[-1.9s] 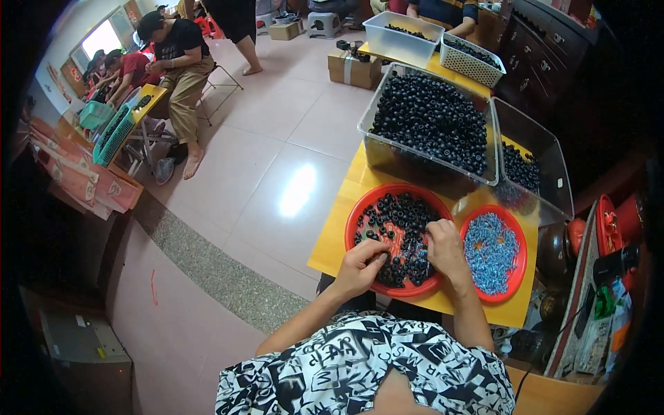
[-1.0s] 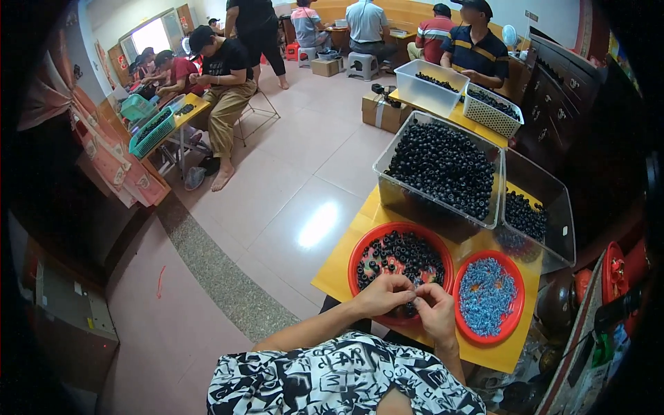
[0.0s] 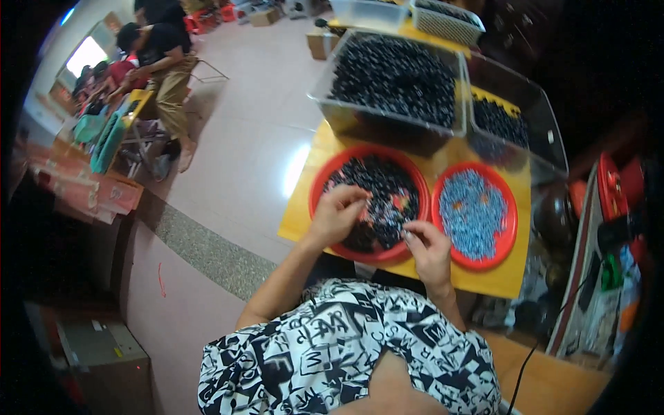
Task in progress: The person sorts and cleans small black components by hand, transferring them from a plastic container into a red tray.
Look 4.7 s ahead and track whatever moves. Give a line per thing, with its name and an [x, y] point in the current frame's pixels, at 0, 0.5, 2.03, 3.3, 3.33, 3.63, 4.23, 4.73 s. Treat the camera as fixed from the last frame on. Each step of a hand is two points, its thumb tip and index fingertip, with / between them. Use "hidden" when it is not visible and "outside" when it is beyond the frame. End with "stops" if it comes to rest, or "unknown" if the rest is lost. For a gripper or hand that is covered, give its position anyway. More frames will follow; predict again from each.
small black plastic wheel: hidden hidden hidden [358, 221] [358, 223] [358, 227] [355, 234] [348, 228]
tiny blue metal pin: [405, 231] [408, 232] [385, 218] [377, 229] [376, 229] [365, 228] [369, 234] [366, 234]
left hand: [363, 203]/[367, 198] [383, 203]/[386, 198] [380, 219]/[379, 221] [349, 220]/[360, 211] [349, 221]/[360, 212] [349, 226]/[359, 219] [359, 246]/[358, 226] [342, 228]/[351, 221]
right hand: [408, 237]/[406, 229] [413, 231]/[410, 225] [389, 224]/[389, 217] [383, 232]/[380, 225] [381, 232]/[377, 225] [370, 234]/[367, 228] stops

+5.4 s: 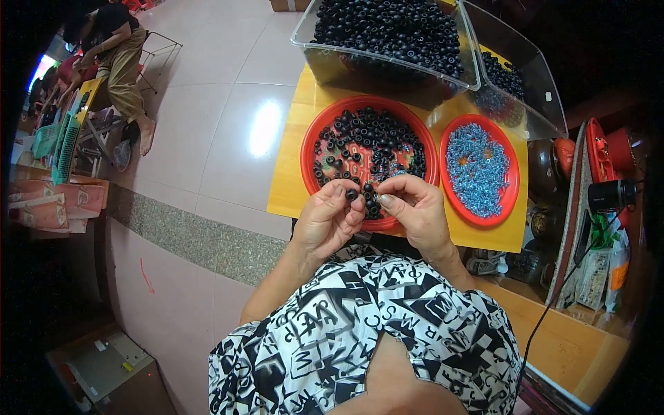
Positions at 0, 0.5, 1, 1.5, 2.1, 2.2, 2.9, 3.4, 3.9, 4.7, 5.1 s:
small black plastic wheel: [352, 195] [361, 200] [352, 201] [329, 191] [326, 191] [327, 191] [328, 191] [328, 193] [329, 192] [340, 191] [355, 192]
left hand: [339, 187]/[353, 185] [350, 195]/[358, 192] [345, 198]/[354, 191] [321, 191]/[330, 182] [318, 191]/[328, 182] [318, 191]/[328, 182] [318, 192]/[330, 181] [319, 192]/[331, 184] [319, 192]/[331, 184] [330, 190]/[340, 182] [347, 191]/[356, 183]
right hand: [383, 199]/[380, 191] [370, 207]/[369, 196] [397, 181]/[395, 171] [374, 162]/[365, 157] [366, 171]/[360, 169] [363, 170]/[358, 170] [408, 156]/[402, 147] [378, 162]/[371, 156] [398, 147]/[392, 140] [384, 170]/[386, 163] [392, 178]/[383, 165]

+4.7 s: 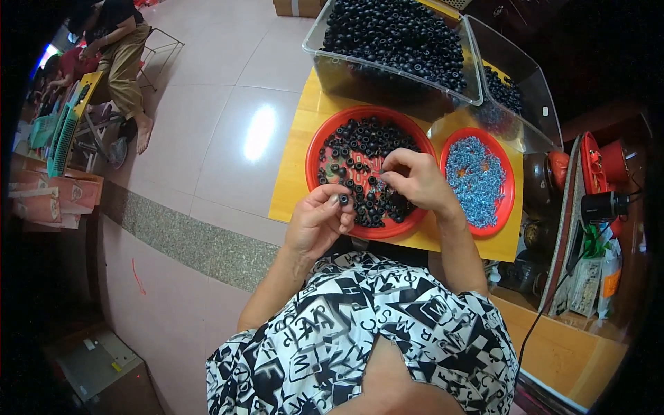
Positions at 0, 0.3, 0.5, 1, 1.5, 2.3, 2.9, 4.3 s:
small black plastic wheel: [343, 199] [358, 200] [362, 202] [367, 205] [369, 210] [375, 233] [374, 220] [377, 222]
left hand: [334, 198]/[344, 190] [351, 200]/[359, 191] [355, 202]/[362, 194] [359, 205]/[365, 197] [363, 213]/[367, 204] [370, 234]/[378, 226] [369, 223]/[374, 214] [369, 228]/[378, 217]
right hand: [386, 179]/[387, 173] [395, 187]/[385, 175] [397, 190]/[389, 182] [387, 210]/[385, 202] [379, 214]/[378, 209] [379, 239]/[367, 231] [380, 224]/[371, 219] [384, 226]/[374, 220]

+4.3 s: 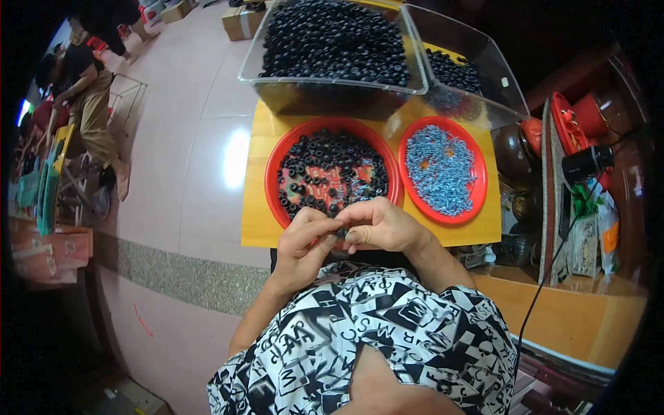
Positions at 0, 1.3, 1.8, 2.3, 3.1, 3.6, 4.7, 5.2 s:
small black plastic wheel: hidden [318, 182] [299, 212] [306, 217] [329, 237] [303, 224] [323, 234] [324, 232]
left hand: [334, 240]/[340, 227] [318, 190]/[320, 179] [293, 216]/[297, 199] [297, 220]/[306, 205] [329, 246]/[329, 230] [297, 228]/[299, 214] [313, 237]/[318, 221] [319, 234]/[322, 222]
right hand: [348, 235]/[338, 231] [367, 192]/[363, 184] [344, 175]/[336, 170] [346, 191]/[343, 184] [340, 229]/[340, 225] [329, 179]/[328, 173] [334, 235]/[330, 231] [336, 235]/[332, 231]

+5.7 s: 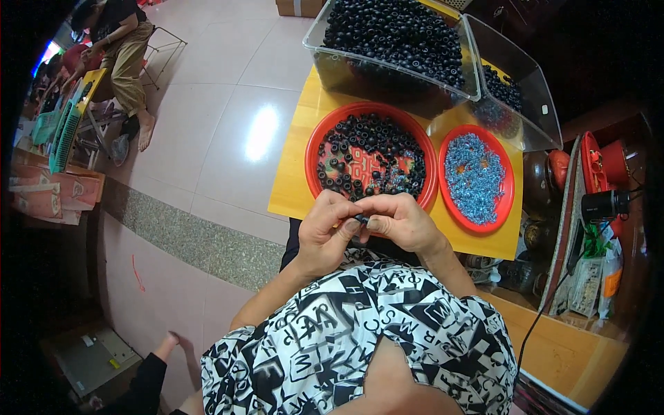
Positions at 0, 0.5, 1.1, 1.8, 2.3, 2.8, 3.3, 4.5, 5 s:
small black plastic wheel: [362, 220] [374, 218] [376, 223] [380, 217] hidden hidden hidden hidden hidden
left hand: [357, 221]/[358, 212] [367, 220]/[370, 208] [369, 222]/[374, 214] [379, 218]/[385, 212] [367, 218]/[366, 199] [352, 208]/[354, 196] [371, 176]/[373, 167] [340, 204]/[348, 191] [342, 209]/[353, 202]
right hand: [366, 223]/[353, 212] [376, 221]/[365, 210] [381, 228]/[382, 220] [383, 220]/[367, 214] [462, 150]/[458, 141] [459, 144]/[464, 131] [422, 176]/[423, 168] [405, 162]/[404, 157] [412, 171]/[406, 163]

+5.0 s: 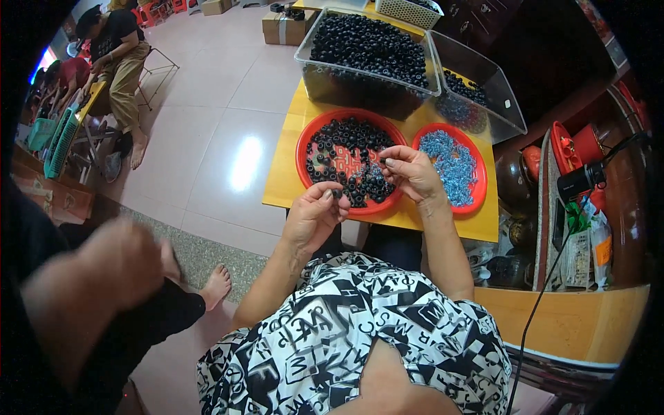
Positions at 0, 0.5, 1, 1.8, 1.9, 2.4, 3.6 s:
small black plastic wheel: [337, 193] [343, 184] [329, 182] [326, 179] [331, 177] [346, 178] [348, 186]
left hand: [330, 192]/[339, 185] [334, 185]/[343, 173] [322, 183]/[329, 174] [319, 181]/[326, 171] [324, 180]/[332, 169] [340, 179]/[346, 169] [342, 188]/[345, 178]
right hand: [389, 159]/[383, 154] [380, 175]/[372, 167] [380, 162]/[377, 159] [365, 166]/[365, 159] [368, 167]/[368, 158] [363, 187]/[369, 177] [378, 172]/[371, 168]

